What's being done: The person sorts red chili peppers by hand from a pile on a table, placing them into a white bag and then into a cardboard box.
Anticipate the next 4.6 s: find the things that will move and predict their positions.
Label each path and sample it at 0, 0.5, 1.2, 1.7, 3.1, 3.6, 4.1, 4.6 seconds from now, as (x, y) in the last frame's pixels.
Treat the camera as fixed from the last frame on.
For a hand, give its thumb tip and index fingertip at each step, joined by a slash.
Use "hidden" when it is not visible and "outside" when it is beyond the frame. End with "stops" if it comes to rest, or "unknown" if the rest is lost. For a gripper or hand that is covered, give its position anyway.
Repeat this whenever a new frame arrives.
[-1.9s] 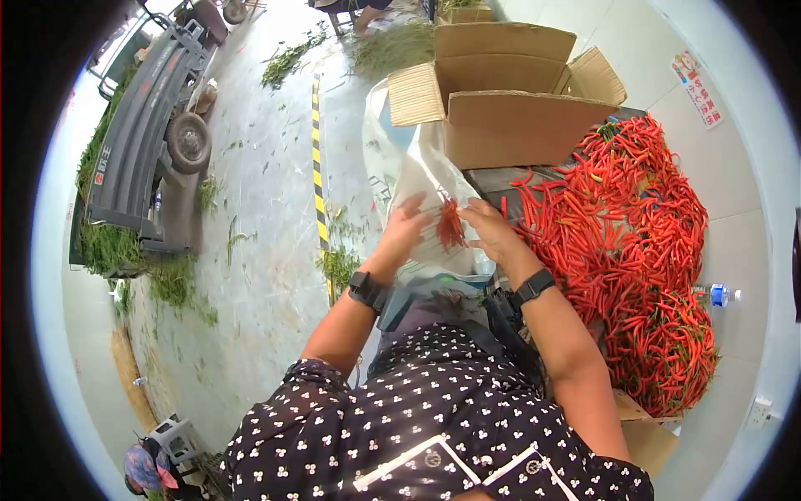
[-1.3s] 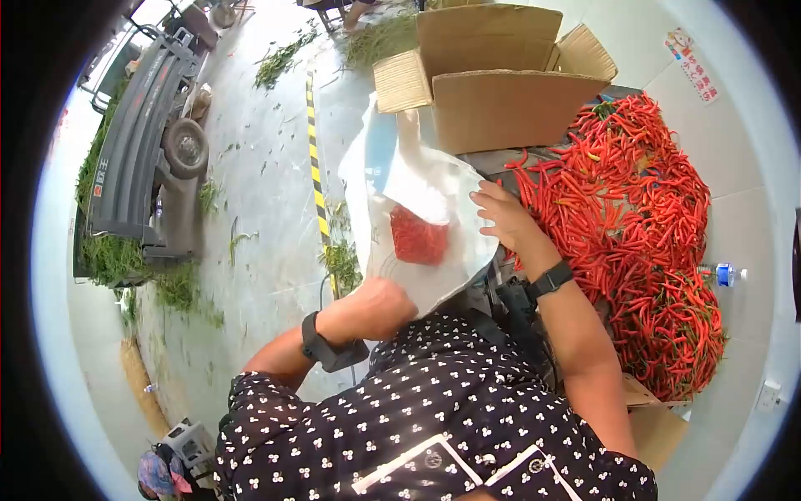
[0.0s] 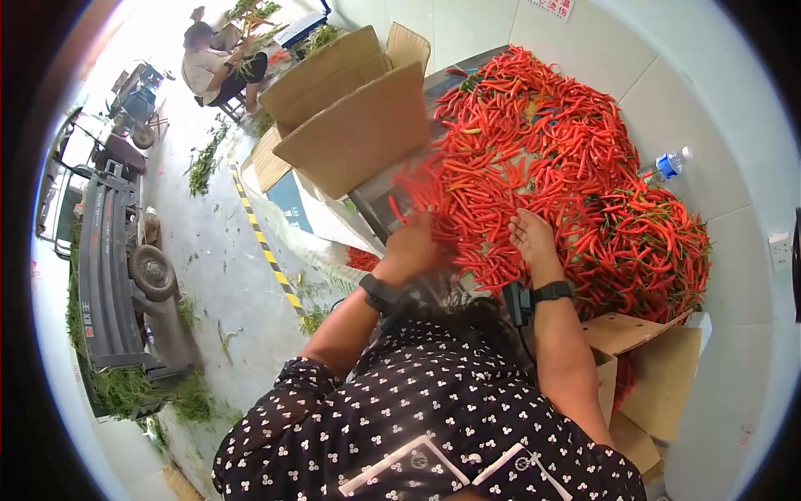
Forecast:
yellowish chili pepper: (471, 130) (471, 130) (471, 130) (471, 130) (471, 130) (478, 131) (504, 165) (504, 195)
left hand: (437, 248)/(431, 218) (478, 253)/(484, 231) (458, 186)/(460, 177) (465, 204)/(464, 201) (482, 155)/(481, 150) (478, 136)/(473, 136) (505, 163)/(503, 160) (502, 193)/(497, 185)
right hand: (522, 210)/(518, 210) (523, 207)/(518, 206) (519, 211)/(516, 212) (517, 208)/(512, 208) (516, 195)/(507, 197) stops

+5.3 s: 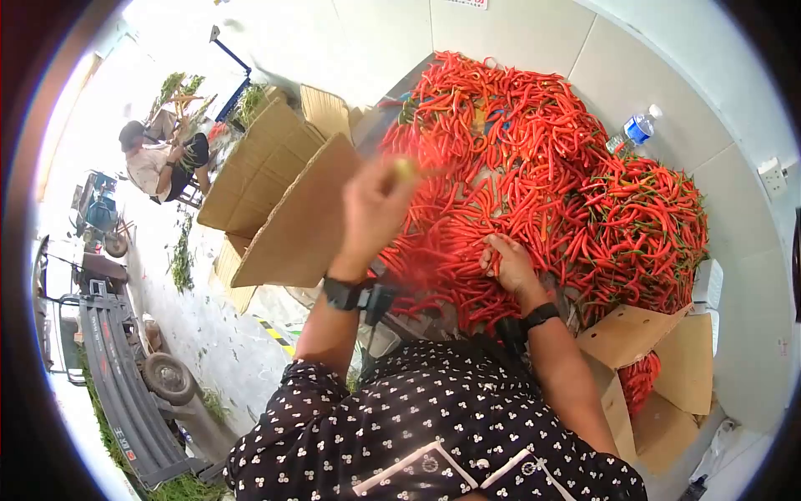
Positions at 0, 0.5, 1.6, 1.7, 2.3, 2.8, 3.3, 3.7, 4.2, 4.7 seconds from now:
left hand: (411, 180)/(411, 170) (391, 154)/(397, 141) (451, 148)/(449, 150) (465, 144)/(462, 147) (462, 153)/(467, 151) (482, 134)/(470, 139) (487, 137)/(491, 144) (527, 211)/(533, 207) (468, 199)/(467, 196) (509, 212)/(508, 215)
right hand: (494, 236)/(487, 241) (492, 235)/(486, 239) (501, 216)/(496, 219) (509, 216)/(505, 218) (515, 221)/(512, 225) (517, 222)/(515, 226) (518, 220)/(514, 225) (505, 234)/(505, 233) (540, 228)/(549, 230) (507, 229)/(507, 234)

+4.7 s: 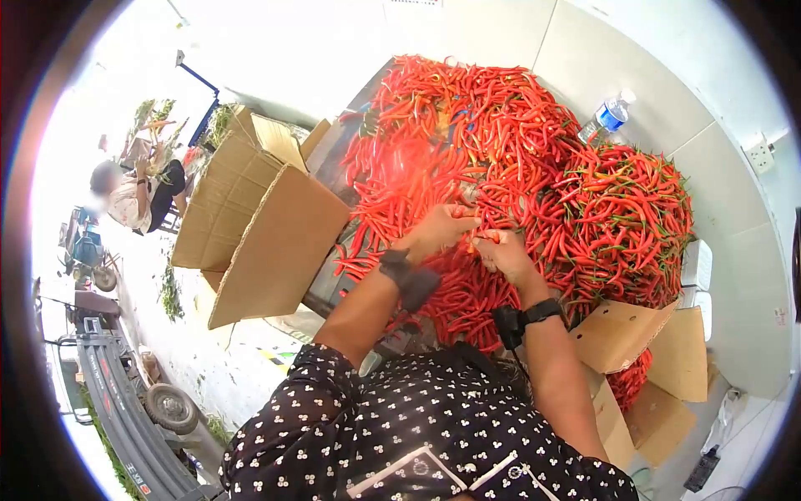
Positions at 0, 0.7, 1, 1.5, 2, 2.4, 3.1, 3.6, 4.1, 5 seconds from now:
orange-red chili pepper: (477, 230) (504, 237) (501, 238) (474, 250) (486, 253) (503, 216) (488, 232) (476, 244) (482, 242) (496, 250)
red chili pepper: hidden hidden hidden hidden (461, 211) (415, 213) hidden hidden hidden hidden
left hand: (477, 221)/(476, 223) (496, 190)/(495, 186) (474, 192)/(474, 186) (465, 212)/(461, 210) (467, 223)/(461, 217) (440, 226)/(444, 225) (241, 212)/(223, 198) (454, 251)/(459, 252) (435, 211)/(435, 215) (401, 192)/(407, 199)
right hand: (477, 238)/(477, 244) (488, 236)/(487, 240) (485, 237)/(486, 238) (466, 257)/(465, 244) (472, 255)/(467, 252) (497, 216)/(501, 201) (499, 238)/(501, 227) (459, 253)/(463, 249) (463, 245)/(465, 246) (482, 247)/(478, 253)

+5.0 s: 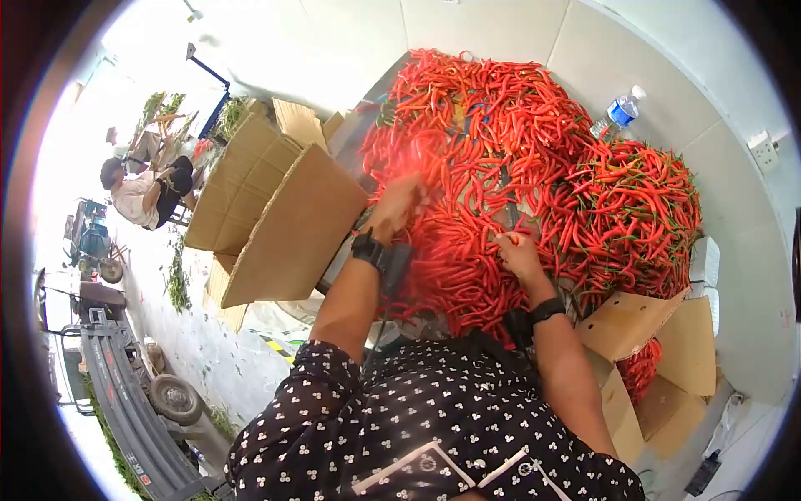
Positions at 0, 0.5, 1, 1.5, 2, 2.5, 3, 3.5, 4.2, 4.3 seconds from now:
red chili pepper: hidden hidden hidden hidden (450, 168) (246, 151) hidden hidden hidden hidden
left hand: (421, 178)/(426, 185) (450, 178)/(448, 179) (456, 276)/(455, 282) (453, 178)/(452, 162) (452, 201)/(459, 176) (245, 143)/(233, 134) (417, 241)/(406, 237) (390, 215)/(396, 216) (429, 237)/(421, 234) (432, 233)/(427, 229)

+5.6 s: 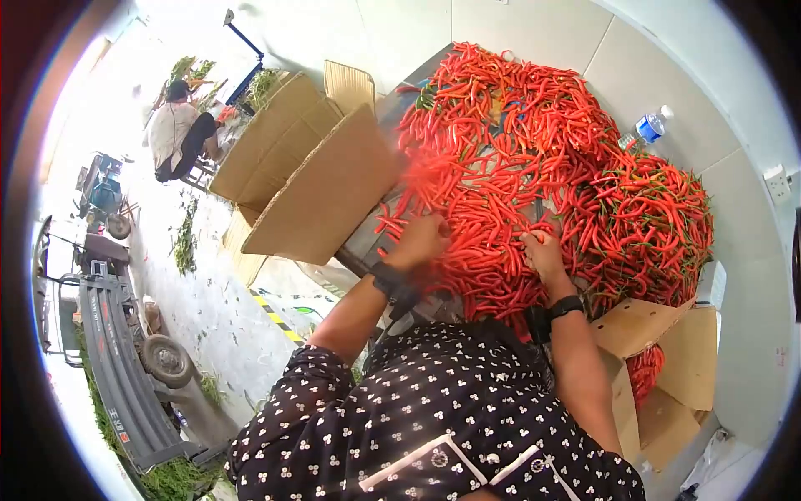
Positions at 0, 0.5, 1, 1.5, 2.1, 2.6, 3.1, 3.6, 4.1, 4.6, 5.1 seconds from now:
left hand: (446, 238)/(444, 234) (453, 247)/(450, 239) (455, 254)/(452, 247) (285, 123)/(280, 111) (492, 267)/(500, 261) (473, 192)/(475, 188) (479, 199)/(476, 194) (490, 220)/(485, 213) (431, 152)/(433, 151) (442, 152)/(440, 146) (444, 121)/(447, 112)
right hand: (524, 235)/(525, 240) (525, 231)/(524, 239) (525, 231)/(524, 239) (524, 234)/(525, 238) (528, 234)/(528, 239) (509, 247)/(505, 251) (531, 226)/(525, 228) stops

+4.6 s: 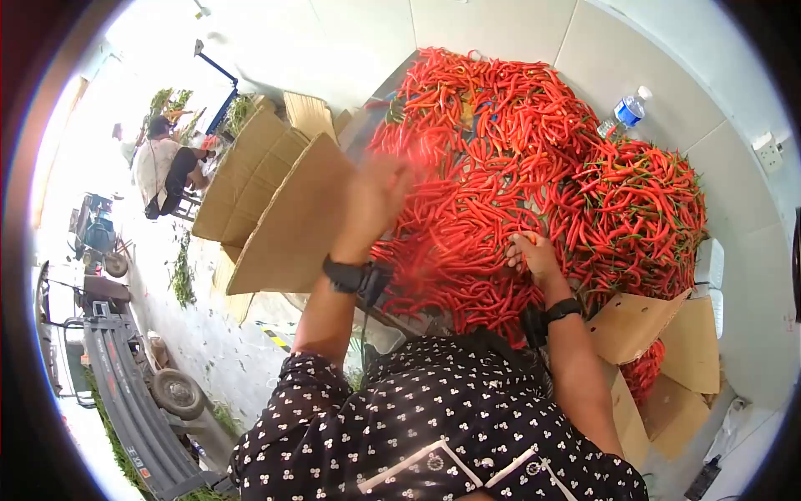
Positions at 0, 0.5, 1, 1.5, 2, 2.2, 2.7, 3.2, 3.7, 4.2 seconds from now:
small bunch of red chili peppers: hidden hidden (530, 247) (529, 245) (507, 236) (494, 241) (488, 245) stops
left hand: (407, 174)/(404, 167) (402, 144)/(404, 133) (448, 145)/(434, 125) (468, 195)/(470, 191) (497, 241)/(497, 241) (484, 232)/(488, 239) (486, 249)/(492, 248) (478, 243)/(490, 241) (476, 241)/(480, 241) (485, 248)/(489, 249)
right hand: (516, 235)/(511, 236) (516, 232)/(511, 236) (539, 222)/(516, 232) (544, 218)/(514, 226) (519, 218)/(498, 216) (506, 223)/(491, 220) (499, 222)/(480, 217) (498, 220)/(478, 215) (499, 218)/(481, 217) (493, 220)/(471, 219)

